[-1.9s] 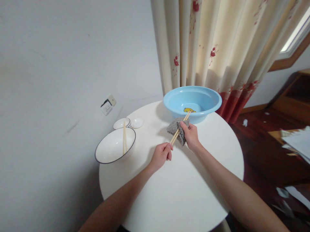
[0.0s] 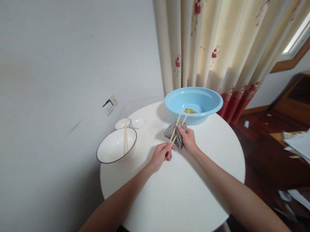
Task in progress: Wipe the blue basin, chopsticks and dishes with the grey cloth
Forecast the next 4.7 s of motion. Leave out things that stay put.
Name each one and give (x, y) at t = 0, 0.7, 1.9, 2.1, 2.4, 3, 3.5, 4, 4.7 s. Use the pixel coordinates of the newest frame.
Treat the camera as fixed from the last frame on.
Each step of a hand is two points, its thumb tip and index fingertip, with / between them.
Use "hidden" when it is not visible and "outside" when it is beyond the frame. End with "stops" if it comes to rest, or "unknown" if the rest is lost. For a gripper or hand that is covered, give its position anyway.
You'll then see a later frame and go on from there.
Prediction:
pair of wooden chopsticks: (175, 131) (175, 131) (182, 139) (181, 137) (176, 131) (172, 128) (175, 129) (172, 129) (177, 131)
grey cloth: (175, 134) (174, 136) (186, 125) (186, 124) (175, 133) (170, 138) (174, 135) (171, 137) (181, 130)
left hand: (171, 143)/(173, 150) (172, 145)/(170, 154) (176, 150)/(173, 159) (173, 147)/(172, 156) (170, 144)/(170, 151) (167, 140)/(169, 148) (168, 142)/(170, 148) (167, 142)/(169, 148) (169, 144)/(171, 150)
right hand: (178, 127)/(176, 132) (175, 129)/(174, 133) (194, 118)/(189, 119) (196, 118)/(190, 119) (180, 126)/(176, 131) (171, 132)/(170, 137) (176, 128)/(175, 133) (172, 131)/(171, 136) (183, 123)/(181, 127)

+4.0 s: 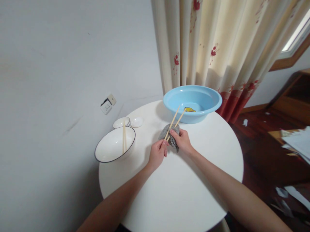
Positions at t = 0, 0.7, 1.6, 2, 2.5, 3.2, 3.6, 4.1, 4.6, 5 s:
pair of wooden chopsticks: (171, 128) (176, 130) (179, 131) (170, 128) (178, 132) (171, 129) (179, 132) (173, 130) (179, 135) (175, 129)
grey cloth: (170, 136) (180, 129) (187, 124) (167, 136) (177, 130) (167, 137) (180, 127) (166, 138) (185, 124) (171, 134)
left hand: (166, 141)/(168, 147) (168, 143)/(170, 149) (169, 144)/(170, 150) (168, 141)/(166, 149) (172, 145)/(170, 153) (168, 140)/(166, 151) (171, 145)/(172, 151) (168, 143)/(167, 153) (171, 146)/(172, 152) (168, 142)/(170, 149)
right hand: (171, 130)/(170, 135) (182, 122)/(180, 126) (194, 116)/(190, 118) (169, 132)/(169, 136) (180, 123)/(178, 127) (167, 133)/(169, 138) (184, 120)/(182, 124) (166, 135)/(167, 141) (191, 117)/(188, 118) (174, 127)/(172, 133)

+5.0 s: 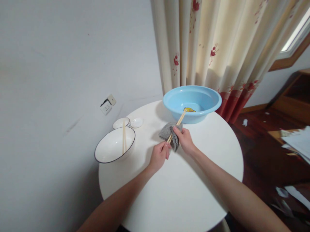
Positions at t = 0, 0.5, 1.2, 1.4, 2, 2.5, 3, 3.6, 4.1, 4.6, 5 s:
pair of wooden chopsticks: (175, 130) (176, 131) (170, 129) (173, 128) (171, 129) (179, 132) (174, 129) (177, 145) (182, 167) (174, 150) (164, 135)
grey cloth: (171, 134) (177, 130) (168, 138) (171, 137) (166, 138) (182, 125) (170, 134) (178, 152) (184, 171) (181, 144) (170, 135)
left hand: (168, 142)/(170, 150) (168, 142)/(170, 149) (165, 140)/(168, 147) (166, 140)/(169, 147) (166, 140)/(167, 150) (170, 145)/(172, 151) (167, 142)/(169, 149) (159, 143)/(160, 150) (169, 161)/(166, 168) (166, 153)/(167, 158) (163, 141)/(164, 143)
right hand: (174, 127)/(172, 133) (181, 122)/(179, 127) (168, 133)/(169, 140) (172, 128)/(172, 135) (168, 133)/(168, 139) (189, 118)/(185, 121) (174, 127)/(171, 132) (173, 145)/(176, 150) (175, 171)/(181, 169) (178, 135)/(179, 143) (176, 126)/(172, 132)

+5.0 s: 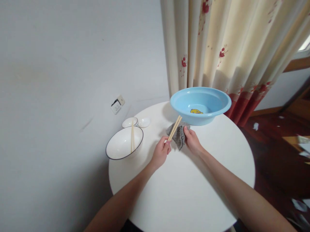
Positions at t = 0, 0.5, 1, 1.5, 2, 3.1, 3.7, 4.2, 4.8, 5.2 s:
grey cloth: (177, 135) (175, 137) (180, 134) (180, 133) (179, 135) (185, 130) (177, 137) (185, 130) (177, 136) (181, 133)
left hand: (170, 141)/(171, 143) (172, 141)/(173, 152) (174, 143)/(176, 147) stops
right hand: (184, 127)/(179, 132) (177, 132)/(177, 139) (184, 126)/(181, 132) (183, 126)/(180, 131) (181, 127)/(179, 134) (191, 122)/(186, 128) (178, 130)/(177, 137) (190, 122)/(186, 126) (180, 129)/(177, 136) (185, 125)/(183, 132)

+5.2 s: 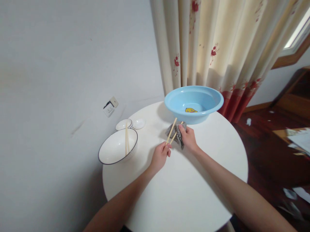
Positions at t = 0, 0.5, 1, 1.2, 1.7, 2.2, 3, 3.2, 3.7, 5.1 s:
grey cloth: (176, 133) (187, 126) (169, 137) (170, 137) (169, 137) (176, 132) (171, 135) (174, 133) hidden (179, 128)
right hand: (180, 125)/(178, 132) (190, 120)/(187, 125) (171, 133)/(170, 137) (171, 133)/(171, 138) (171, 132)/(170, 137) (178, 125)/(176, 131) (175, 127)/(173, 135) (179, 125)/(176, 132) unknown

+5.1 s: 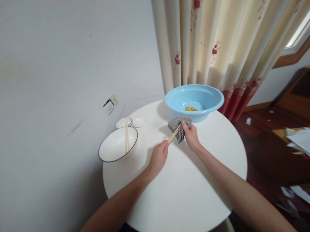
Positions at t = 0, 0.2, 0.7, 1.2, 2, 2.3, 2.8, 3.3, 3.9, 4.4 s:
pair of wooden chopsticks: (171, 139) (171, 139) (172, 138) (171, 138) (170, 135) (163, 131) (164, 132) (168, 136) (168, 136) (164, 135)
grey cloth: (179, 126) (180, 127) (181, 130) (181, 129) (180, 129) (177, 131) (175, 141) (171, 137) (170, 137) (173, 136)
left hand: (169, 144)/(171, 146) (167, 144)/(170, 146) (166, 145)/(169, 146) (165, 144)/(169, 145) (164, 143)/(168, 144) (160, 139)/(164, 142) (162, 139)/(165, 143) (165, 141)/(168, 145) (166, 141)/(168, 146) (163, 140)/(166, 145)
right hand: (183, 122)/(180, 122) (183, 123)/(181, 123) (186, 121)/(183, 124) (185, 121)/(183, 122) (186, 120)/(183, 119) (183, 121)/(179, 121) (175, 133)/(174, 134) (175, 127)/(171, 129) (175, 136)/(171, 133) (179, 132)/(177, 130)

